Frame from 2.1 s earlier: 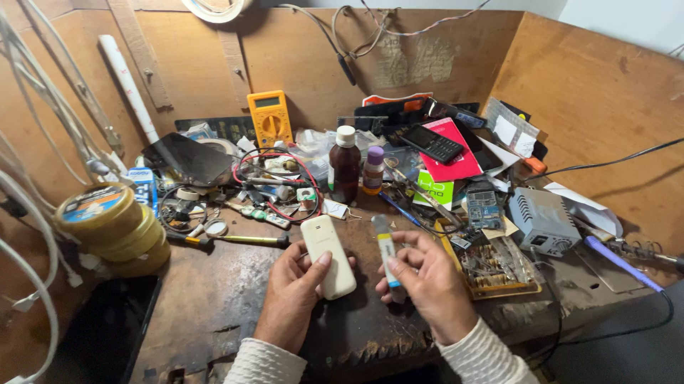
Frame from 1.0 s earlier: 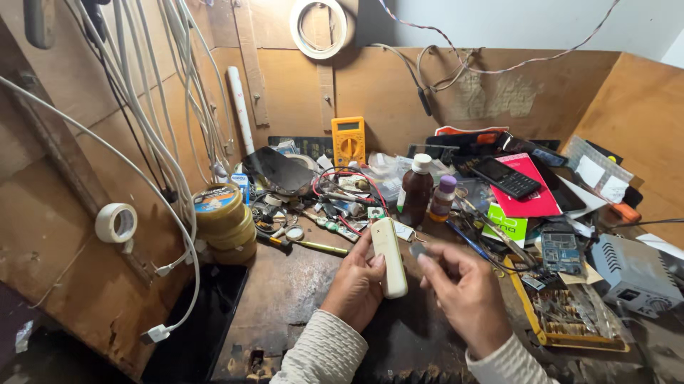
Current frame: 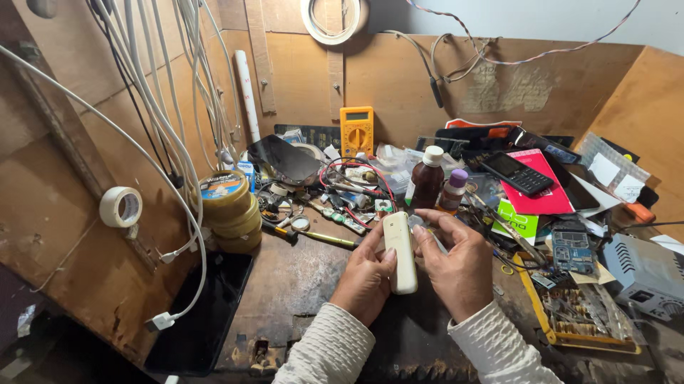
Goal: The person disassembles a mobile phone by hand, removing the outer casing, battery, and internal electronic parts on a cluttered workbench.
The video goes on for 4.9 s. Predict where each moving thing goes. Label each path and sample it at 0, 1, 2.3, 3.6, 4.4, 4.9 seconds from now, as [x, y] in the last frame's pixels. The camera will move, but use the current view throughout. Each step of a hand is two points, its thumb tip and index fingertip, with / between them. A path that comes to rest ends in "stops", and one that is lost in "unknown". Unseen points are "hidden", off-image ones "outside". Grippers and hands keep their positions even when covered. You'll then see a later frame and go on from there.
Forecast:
white and lime-green keypad phone: [400, 253] [400, 257] [400, 252] [401, 264] [409, 274] [418, 265]
white phone back cover: [400, 252] [400, 255] [399, 250] [401, 262] [409, 272] [418, 263]
flat metal pry tool with yellow and blue markings: [426, 234] [433, 262] [425, 262] [425, 266] [435, 283] [453, 295]
left hand: [396, 254]/[394, 218] [396, 256]/[393, 220] [396, 251]/[397, 217] [393, 247]/[403, 247] [413, 257]/[420, 250] [405, 248]/[423, 235]
right hand: [416, 229]/[416, 215] [420, 256]/[423, 237] [414, 265]/[410, 250] [426, 272]/[430, 275] [437, 289]/[442, 295] [448, 281]/[448, 290]

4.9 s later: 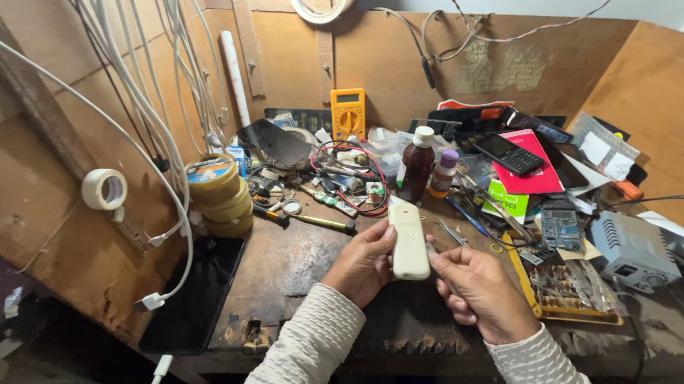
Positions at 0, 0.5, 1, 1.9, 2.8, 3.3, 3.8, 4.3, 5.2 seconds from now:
white phone back cover: [408, 241] [415, 239] [407, 233] [407, 238] [411, 227] [435, 250] stops
flat metal pry tool with yellow and blue markings: [442, 272] [440, 267] [450, 279] [435, 278] [435, 254] [491, 240] [493, 242] [466, 223] [467, 234]
left hand: [394, 226]/[413, 214] [398, 228]/[411, 212] [392, 219]/[400, 205] [401, 217]/[411, 217] [403, 239]/[406, 214] [395, 238]/[403, 208] [399, 239]/[402, 205] [405, 243]/[408, 208] [403, 244]/[407, 215]
right hand: [438, 258]/[438, 267] [443, 259]/[440, 272] [456, 268]/[455, 282] [436, 278]/[412, 229] [433, 242]/[431, 209] [479, 238]/[485, 236] [467, 233]/[474, 235] [431, 217]/[429, 217] [433, 233]/[429, 230]

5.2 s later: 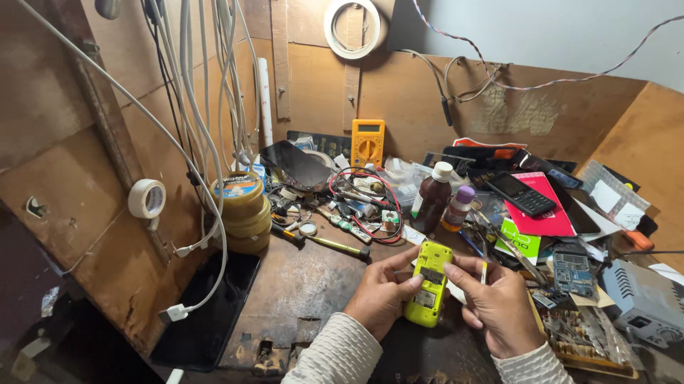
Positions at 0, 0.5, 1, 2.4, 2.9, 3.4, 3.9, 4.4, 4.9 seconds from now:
white and lime-green keypad phone: [429, 283] [430, 284] [430, 284] [419, 272] [430, 257] [423, 268] [424, 272] stops
flat metal pry tool with yellow and blue markings: [483, 273] [485, 276] [488, 278] [468, 271] stops
left hand: [421, 277]/[424, 248] [422, 277]/[427, 249] [422, 279]/[428, 249] [402, 266]/[419, 249] [415, 254]/[414, 233] [422, 261]/[409, 233] [426, 265]/[408, 231] [428, 269]/[409, 232] [427, 267]/[415, 235]
right hand: [452, 269]/[447, 266] [452, 270]/[448, 266] [455, 272]/[451, 265] [454, 266]/[472, 245] [436, 289]/[442, 268] [448, 305]/[443, 282] [447, 308]/[444, 288] stops

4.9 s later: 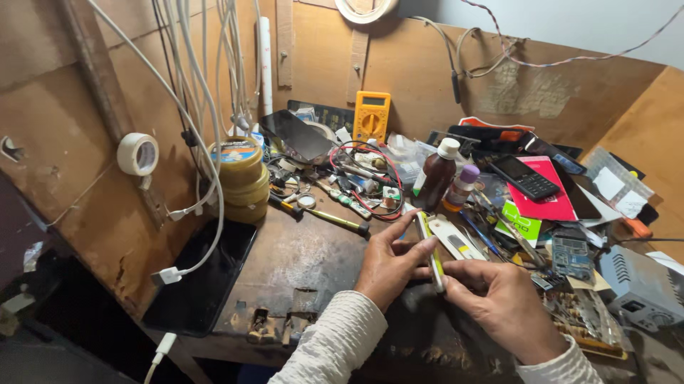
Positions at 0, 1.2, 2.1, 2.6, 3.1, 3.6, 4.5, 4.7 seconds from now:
left hand: [432, 242]/[420, 210] [439, 243]/[439, 209] [427, 234]/[414, 212] [436, 241]/[422, 212] [440, 245]/[422, 214] [446, 263]/[427, 216] [442, 269]/[430, 212] [440, 269]/[432, 213]
right hand: [448, 283]/[446, 267] [454, 248]/[453, 197] [451, 272]/[451, 254] [452, 280]/[449, 257] [451, 284]/[452, 259] [453, 282]/[480, 231] [446, 236]/[441, 217] [436, 223]/[433, 207]

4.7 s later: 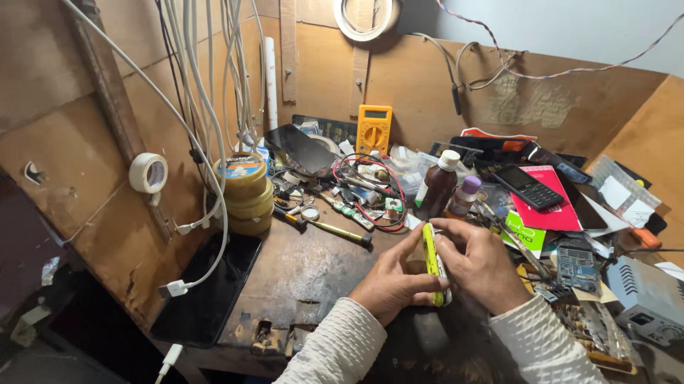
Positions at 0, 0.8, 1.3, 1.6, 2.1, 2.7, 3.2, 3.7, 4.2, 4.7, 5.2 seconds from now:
white and lime-green keypad phone: [435, 265] [429, 263] [428, 262] [430, 266] [435, 265] [434, 263] [433, 263] [428, 263] [425, 249] [443, 265] [428, 268]
left hand: [440, 283]/[432, 226] [434, 280]/[422, 225] [434, 274]/[424, 227] [435, 274]/[423, 227] [436, 274]/[428, 229] [433, 274]/[431, 232] [429, 264]/[417, 230] [430, 263]/[417, 230] [430, 255]/[405, 224] [432, 250]/[420, 232] [428, 257]/[422, 231]
right hand: [436, 237]/[433, 221] [446, 244]/[436, 234] [450, 291]/[449, 273] [460, 284]/[458, 269] [468, 278]/[465, 266] [473, 270]/[476, 260] [454, 282]/[458, 270] [460, 279]/[464, 269] [442, 280]/[450, 269] [454, 296]/[465, 258] [442, 303]/[444, 267]

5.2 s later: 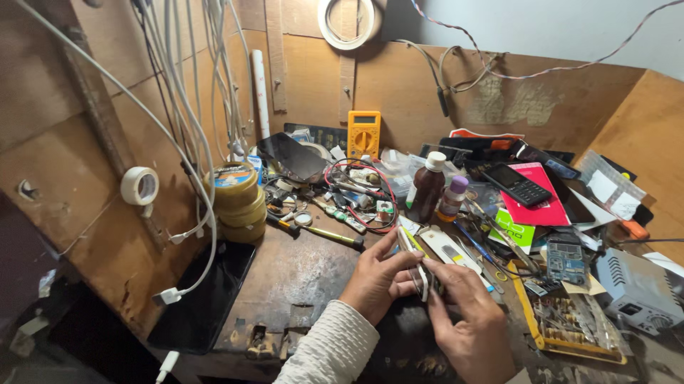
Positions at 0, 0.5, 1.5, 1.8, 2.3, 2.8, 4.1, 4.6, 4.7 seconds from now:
flat metal pry tool with yellow and blue markings: [464, 263] [464, 263] [464, 263] [464, 263] [464, 263] [464, 263] [448, 226] [413, 231] [412, 233]
left hand: [416, 252]/[412, 228] [420, 262]/[408, 226] [418, 251]/[413, 228] [417, 246]/[410, 223] [413, 248]/[409, 218] [408, 243]/[416, 209] [413, 244]/[402, 227] [411, 247]/[399, 219] [410, 247]/[400, 220]
right hand: [431, 297]/[430, 261] [433, 286]/[439, 256] [442, 279]/[447, 256] [439, 286]/[441, 259] [435, 290]/[439, 260] [426, 311]/[422, 275] [447, 232]/[445, 223] [410, 228]/[413, 215] [408, 231]/[413, 217]

